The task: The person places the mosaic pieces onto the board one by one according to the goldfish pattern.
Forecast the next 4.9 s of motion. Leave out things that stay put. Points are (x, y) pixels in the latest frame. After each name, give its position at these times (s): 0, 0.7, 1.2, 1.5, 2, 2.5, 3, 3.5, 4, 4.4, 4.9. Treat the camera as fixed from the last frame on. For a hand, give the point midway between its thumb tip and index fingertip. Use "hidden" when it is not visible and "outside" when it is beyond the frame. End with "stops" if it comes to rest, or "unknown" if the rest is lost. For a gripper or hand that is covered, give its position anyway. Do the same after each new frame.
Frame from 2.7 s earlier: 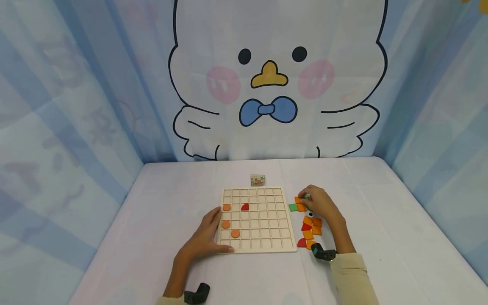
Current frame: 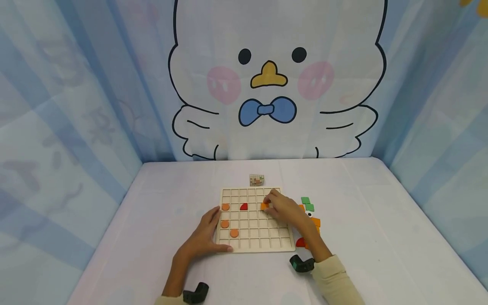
orange square tile: (265, 207) (248, 213) (244, 215) stops
right hand: (265, 206) (249, 213) (244, 215) (244, 215) (245, 214) (256, 213) (276, 213) (295, 212) (307, 212) stops

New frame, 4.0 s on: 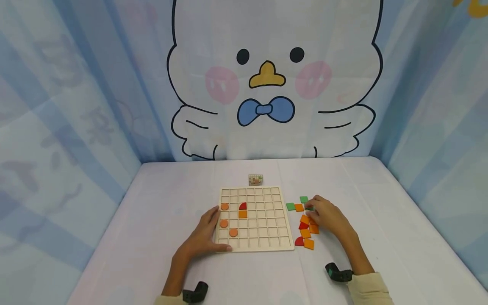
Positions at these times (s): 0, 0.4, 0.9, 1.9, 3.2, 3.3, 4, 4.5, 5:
white eye tile with black dot: hidden hidden (308, 213) (309, 215) (305, 211) (303, 210) (279, 214) (261, 220) (247, 221)
right hand: (306, 211) (308, 213) (307, 213) (310, 215) (306, 213) (304, 212) (279, 215) (262, 219) (248, 221)

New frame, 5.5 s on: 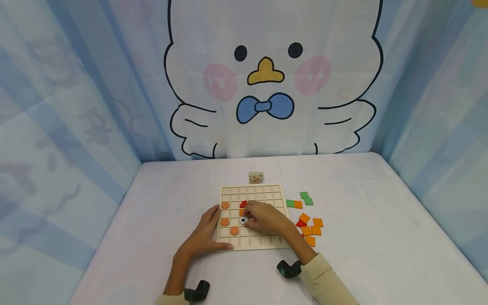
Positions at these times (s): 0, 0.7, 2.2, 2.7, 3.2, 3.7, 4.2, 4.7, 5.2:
red quarter-circle tile: (300, 224) (300, 224) (300, 224) (300, 224) (300, 224) (298, 217) (298, 217) (299, 217) (296, 214)
right hand: (245, 220) (245, 220) (285, 208) (298, 216) (300, 223) (298, 218) (301, 219) (300, 220) (297, 216)

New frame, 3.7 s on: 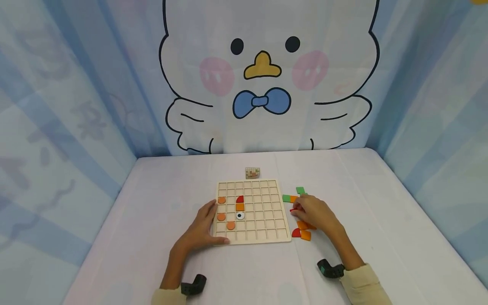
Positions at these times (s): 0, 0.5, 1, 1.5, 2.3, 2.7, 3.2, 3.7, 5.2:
red quarter-circle tile: (294, 211) (294, 211) (295, 212) (292, 209) (263, 216) (249, 219) (242, 223) stops
right hand: (294, 212) (297, 213) (296, 214) (293, 211) (265, 216) (251, 220) (243, 224) (242, 224) (250, 221)

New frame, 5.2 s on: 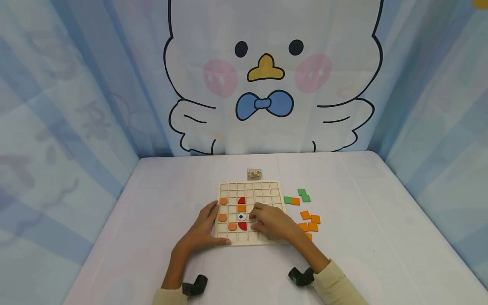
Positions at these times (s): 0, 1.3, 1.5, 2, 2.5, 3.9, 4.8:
orange square tile: (296, 201) (295, 201) (295, 202) (295, 202) (292, 200) (252, 208) (251, 207)
right hand: (251, 222) (294, 203) (295, 203) (295, 204) (291, 201) (252, 208) (252, 208)

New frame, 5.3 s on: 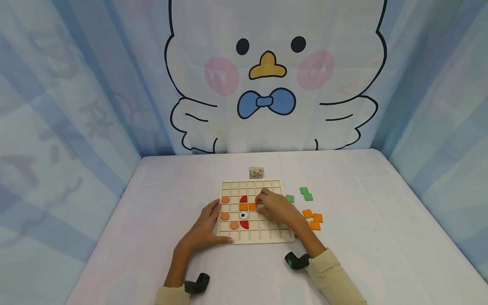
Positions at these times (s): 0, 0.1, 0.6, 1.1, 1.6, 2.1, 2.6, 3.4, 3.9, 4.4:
orange square tile: (307, 213) (307, 213) (307, 213) (307, 213) (308, 213) (307, 212) (302, 210) (282, 210) (266, 214) (255, 215)
right hand: (258, 206) (259, 206) (277, 205) (301, 211) (306, 214) (308, 215) (303, 212) (283, 212) (267, 214) (256, 215)

